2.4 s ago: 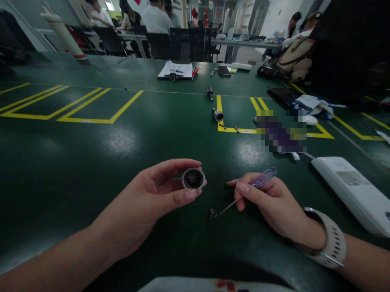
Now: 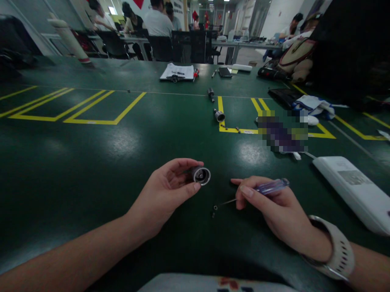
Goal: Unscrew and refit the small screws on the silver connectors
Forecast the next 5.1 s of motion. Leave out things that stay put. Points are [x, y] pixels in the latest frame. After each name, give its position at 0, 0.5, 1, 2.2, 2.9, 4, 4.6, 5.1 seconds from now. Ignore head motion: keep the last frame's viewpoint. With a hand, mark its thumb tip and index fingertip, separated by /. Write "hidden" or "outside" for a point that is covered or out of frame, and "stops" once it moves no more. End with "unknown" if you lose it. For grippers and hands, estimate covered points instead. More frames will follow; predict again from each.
silver cylindrical connector: [201, 175] [200, 173] [207, 184] [203, 188] [197, 178] [206, 188] [204, 180] [208, 183]
purple-handled screwdriver: [259, 191] [253, 233] [260, 242] [253, 257] [256, 210] [246, 265] [260, 203] [261, 227]
small metal nut: [213, 215] [213, 215] [213, 215] [213, 215] [213, 215] [212, 204] [211, 204] [210, 183]
small metal nut: [215, 208] [213, 199] [211, 185] hidden hidden hidden hidden hidden
left hand: [204, 184]/[200, 165] [204, 178]/[200, 162] [211, 193]/[210, 175] [206, 189]/[212, 172] [204, 181]/[203, 165] [212, 203]/[214, 176] [211, 194]/[204, 169] [213, 196]/[210, 171]
right hand: [241, 189]/[240, 202] [235, 227]/[227, 232] [234, 227]/[227, 222] [230, 236]/[223, 234] [236, 210]/[235, 224] [227, 246]/[223, 249] [242, 199]/[236, 213] [240, 222]/[227, 215]

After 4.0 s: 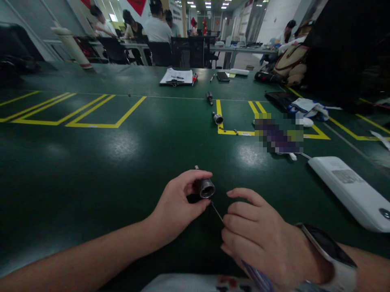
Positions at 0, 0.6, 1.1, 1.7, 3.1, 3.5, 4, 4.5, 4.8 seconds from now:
silver cylindrical connector: [206, 188] [203, 180] [207, 183] [206, 187] [204, 185] [204, 184] [204, 184] [198, 178] [184, 143]
purple-handled screwdriver: [244, 260] [256, 200] [257, 222] [251, 232] [244, 241] [246, 245] [245, 242] [254, 233] [247, 170]
small metal nut: [211, 203] [210, 202] [209, 182] hidden hidden hidden hidden hidden hidden
left hand: [211, 202]/[213, 177] [210, 193]/[204, 170] [212, 195]/[210, 171] [205, 186]/[214, 177] [203, 185]/[212, 175] [204, 184]/[212, 173] [205, 186]/[212, 174] [203, 180]/[205, 168] [189, 152]/[190, 134]
right hand: [225, 242]/[223, 246] [239, 197]/[234, 211] [238, 219]/[225, 211] [230, 222]/[221, 219] [225, 222]/[216, 217] [227, 227]/[217, 223] [227, 228]/[217, 220] [234, 221]/[220, 216] [228, 170]/[222, 168]

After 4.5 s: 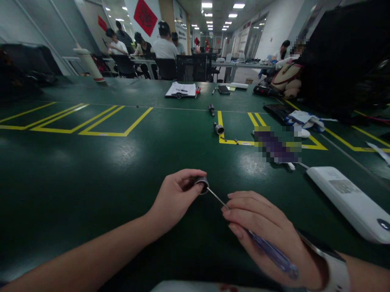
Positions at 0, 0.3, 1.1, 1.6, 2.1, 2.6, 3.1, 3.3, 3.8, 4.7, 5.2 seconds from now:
silver cylindrical connector: [202, 185] [189, 152] [189, 150] [189, 150] [190, 151] [189, 153] [188, 151] [189, 154] [189, 153] [188, 162] [191, 165]
purple-handled screwdriver: [253, 236] [246, 178] [217, 159] [216, 158] [218, 156] [218, 159] [218, 156] [218, 158] [218, 155] [220, 161] [219, 163]
left hand: [206, 187]/[208, 175] [193, 161]/[194, 144] [199, 153]/[192, 152] [199, 150]/[192, 151] [201, 157]/[194, 155] [199, 155]/[192, 155] [199, 154]/[191, 155] [199, 155]/[193, 156] [199, 155]/[192, 156] [195, 162]/[191, 164] [194, 165]/[194, 167]
right hand: [235, 225]/[223, 220] [229, 178]/[224, 176] [204, 157]/[201, 156] [204, 156]/[201, 156] [206, 153]/[202, 154] [205, 155]/[201, 158] [209, 152]/[204, 156] [208, 154]/[202, 157] [206, 151]/[203, 155] [208, 158]/[205, 164] [205, 161]/[202, 169]

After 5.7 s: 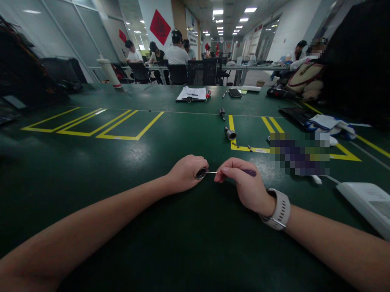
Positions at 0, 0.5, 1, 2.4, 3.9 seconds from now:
purple-handled screwdriver: [236, 173] [235, 174] [235, 176] [223, 192] [234, 167]
right hand: [221, 167]/[218, 175] [219, 172]/[216, 182] [222, 174]/[221, 184] [212, 188]/[210, 194] [223, 164]/[221, 172]

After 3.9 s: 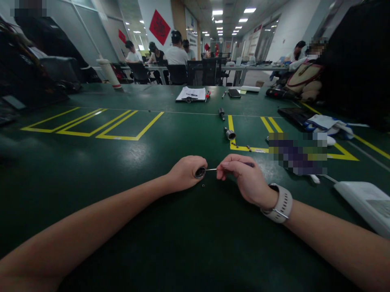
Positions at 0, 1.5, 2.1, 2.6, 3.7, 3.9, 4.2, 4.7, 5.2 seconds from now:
purple-handled screwdriver: [233, 167] [234, 169] [221, 197] [233, 168] [233, 179] [226, 188] [234, 171] [228, 180] [232, 166]
right hand: [222, 164]/[220, 171] [223, 164]/[221, 172] [211, 195]/[208, 198] [222, 163]/[220, 172] [218, 178]/[217, 187] [213, 184]/[213, 193] [220, 168]/[218, 179] [214, 177]/[214, 188] [222, 164]/[222, 171]

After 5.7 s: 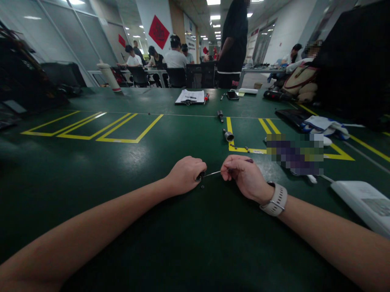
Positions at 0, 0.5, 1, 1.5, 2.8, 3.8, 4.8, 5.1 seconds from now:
silver cylindrical connector: [200, 176] [199, 173] [188, 160] [170, 157] [213, 198] [222, 216] [223, 219] [213, 201]
purple-handled screwdriver: [232, 167] [230, 171] [233, 167] [204, 203] [273, 238] [268, 291] outside [271, 237]
small metal nut: hidden [205, 183] [228, 248] stops
left hand: [201, 174]/[202, 176] [200, 171]/[200, 173] [200, 162]/[192, 164] [190, 158]/[177, 159] [220, 204]/[219, 186] [229, 224]/[232, 205] [226, 220]/[235, 210] [218, 206]/[218, 187]
right hand: [225, 165]/[225, 170] [223, 166]/[225, 174] [222, 156]/[217, 170] [197, 206]/[188, 205] [251, 236]/[252, 259] [240, 262]/[233, 266] [238, 269]/[231, 272] [246, 232]/[248, 261]

